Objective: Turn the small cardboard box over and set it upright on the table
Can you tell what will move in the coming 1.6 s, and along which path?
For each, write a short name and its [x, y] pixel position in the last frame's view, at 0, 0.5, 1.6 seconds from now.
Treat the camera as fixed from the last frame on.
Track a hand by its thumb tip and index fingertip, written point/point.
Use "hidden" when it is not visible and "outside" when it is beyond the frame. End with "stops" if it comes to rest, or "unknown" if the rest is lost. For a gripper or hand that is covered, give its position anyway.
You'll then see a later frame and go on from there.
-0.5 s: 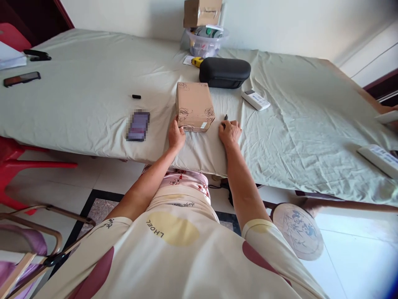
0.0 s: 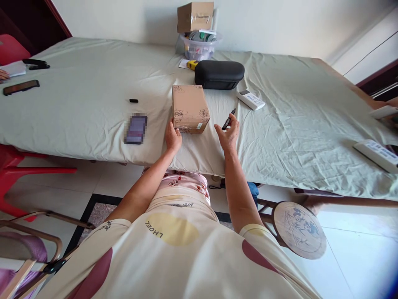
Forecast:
black marker pen: [228, 120] [211, 134] [223, 125]
left hand: [175, 131]/[173, 117] [175, 131]/[173, 116] [169, 128]/[165, 118]
right hand: [216, 123]/[225, 115] [205, 137]/[205, 131] [215, 130]/[220, 122]

